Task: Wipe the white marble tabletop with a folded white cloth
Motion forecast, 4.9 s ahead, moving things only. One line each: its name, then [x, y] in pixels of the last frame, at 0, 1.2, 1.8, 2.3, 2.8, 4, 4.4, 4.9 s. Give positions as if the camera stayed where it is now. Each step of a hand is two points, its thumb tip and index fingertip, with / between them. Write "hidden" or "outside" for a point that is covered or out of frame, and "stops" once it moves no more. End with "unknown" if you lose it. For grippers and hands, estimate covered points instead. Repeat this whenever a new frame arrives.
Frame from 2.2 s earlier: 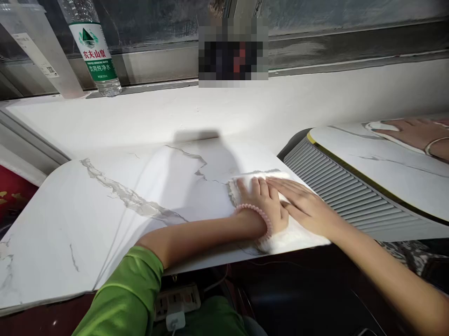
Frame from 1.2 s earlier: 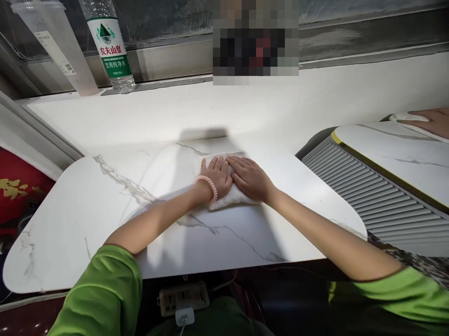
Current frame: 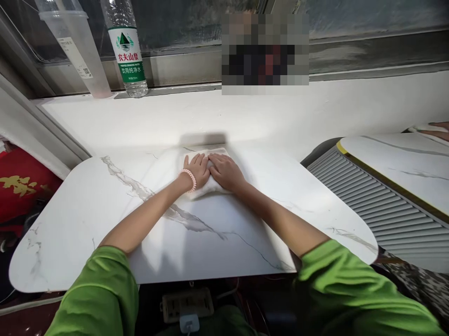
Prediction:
folded white cloth: [206, 173] [181, 177] [168, 213] [156, 172] [125, 224] [113, 188] [127, 250] [148, 168]
left hand: [207, 168]/[207, 158] [180, 170]/[183, 162] [166, 205]/[169, 189] [152, 167]/[157, 159] [121, 221]/[130, 201] [105, 184]/[112, 174] [124, 241]/[132, 217] [146, 162]/[150, 154]
right hand: [212, 166]/[207, 158] [185, 172]/[181, 163] [170, 207]/[166, 190] [157, 168]/[155, 158] [120, 227]/[126, 200] [109, 185]/[111, 172] [128, 243]/[128, 216] [149, 158]/[145, 157]

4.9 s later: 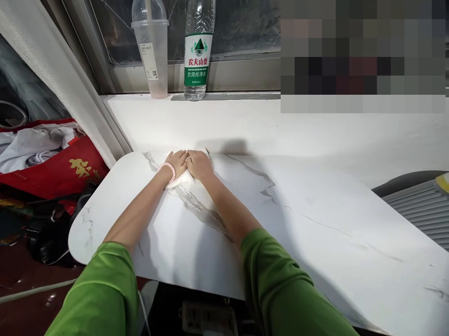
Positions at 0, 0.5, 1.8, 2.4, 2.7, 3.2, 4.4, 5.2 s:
folded white cloth: [187, 167] [205, 218] [250, 242] [249, 176] [252, 175] [370, 264] [289, 192] [252, 182]
left hand: [187, 160]/[190, 153] [210, 212]/[208, 193] [265, 236]/[259, 208] [250, 171]/[251, 162] [251, 169]/[251, 160] [390, 265]/[360, 226] [295, 186]/[289, 173] [252, 173]/[253, 166]
right hand: [191, 157]/[186, 155] [214, 208]/[207, 192] [266, 235]/[253, 209] [257, 172]/[249, 162] [257, 171]/[248, 160] [382, 257]/[355, 223] [296, 187]/[287, 171] [260, 176]/[253, 166]

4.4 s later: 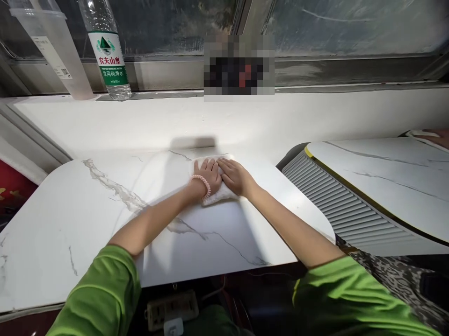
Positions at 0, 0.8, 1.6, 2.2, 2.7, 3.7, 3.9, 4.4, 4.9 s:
folded white cloth: [218, 179] [191, 175] [184, 222] [168, 189] [162, 188] [141, 173] [135, 187] [38, 272] [74, 192]
left hand: [219, 173]/[217, 163] [189, 168]/[190, 162] [182, 210]/[185, 196] [163, 181]/[168, 171] [158, 180]/[162, 170] [136, 167]/[142, 162] [131, 180]/[136, 172] [29, 260]/[48, 235] [75, 187]/[82, 178]
right hand: [221, 173]/[216, 162] [194, 169]/[190, 162] [186, 214]/[185, 196] [169, 184]/[168, 171] [164, 183]/[163, 170] [140, 168]/[139, 160] [135, 183]/[135, 171] [23, 275]/[42, 235] [73, 190]/[78, 176]

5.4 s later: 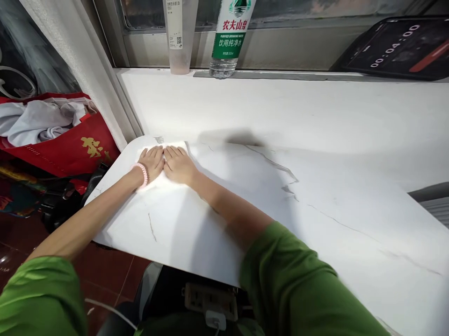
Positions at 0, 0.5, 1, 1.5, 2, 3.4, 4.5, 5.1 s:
folded white cloth: [163, 164] [188, 220] [194, 157] [234, 242] [235, 171] [267, 163] [295, 190] [324, 221]
left hand: [162, 159]/[164, 151] [189, 209]/[191, 193] [196, 148]/[199, 145] [238, 232]/[240, 205] [234, 166]/[235, 153] [268, 152]/[266, 145] [299, 183]/[296, 167] [344, 217]/[328, 193]
right hand: [165, 162]/[164, 150] [191, 215]/[187, 192] [198, 153]/[196, 142] [241, 237]/[231, 206] [241, 168]/[236, 154] [271, 156]/[263, 145] [305, 184]/[292, 167] [346, 219]/[325, 193]

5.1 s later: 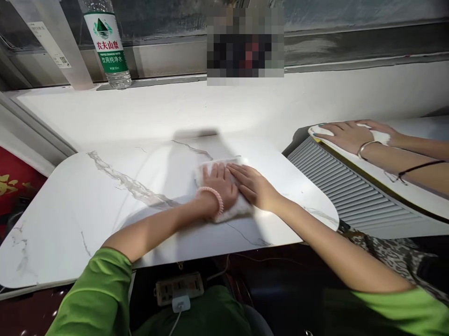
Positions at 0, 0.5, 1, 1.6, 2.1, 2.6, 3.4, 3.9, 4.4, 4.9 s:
folded white cloth: [228, 189] [269, 184] [226, 152] [230, 215] [213, 162] [206, 173] [183, 168] [177, 174] [168, 217] [155, 161]
left hand: [234, 182]/[227, 167] [272, 179]/[263, 165] [228, 146]/[226, 138] [239, 210]/[231, 187] [215, 156]/[213, 147] [205, 168]/[203, 156] [180, 164]/[182, 154] [176, 171]/[177, 159] [167, 208]/[168, 191] [152, 156]/[156, 149]
right hand: [236, 182]/[224, 168] [274, 176]/[257, 163] unknown

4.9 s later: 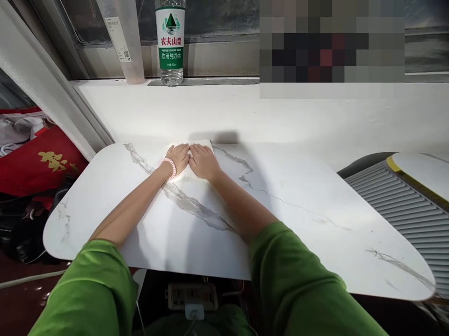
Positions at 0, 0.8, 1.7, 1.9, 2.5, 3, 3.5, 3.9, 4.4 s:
folded white cloth: [189, 161] [170, 202] [105, 213] [90, 228] [128, 162] [131, 203] [153, 180] [161, 164] [195, 231]
left hand: [187, 155]/[191, 148] [168, 194]/[171, 182] [104, 206]/[112, 188] [85, 217]/[94, 199] [125, 157]/[130, 149] [128, 199]/[134, 183] [149, 177]/[152, 166] [160, 158]/[163, 151] [195, 222]/[199, 199]
right hand: [192, 157]/[190, 147] [175, 195]/[169, 183] [104, 210]/[110, 188] [85, 222]/[93, 198] [127, 157]/[129, 149] [131, 201]/[132, 182] [154, 178]/[152, 165] [165, 160]/[163, 152] [201, 225]/[192, 201]

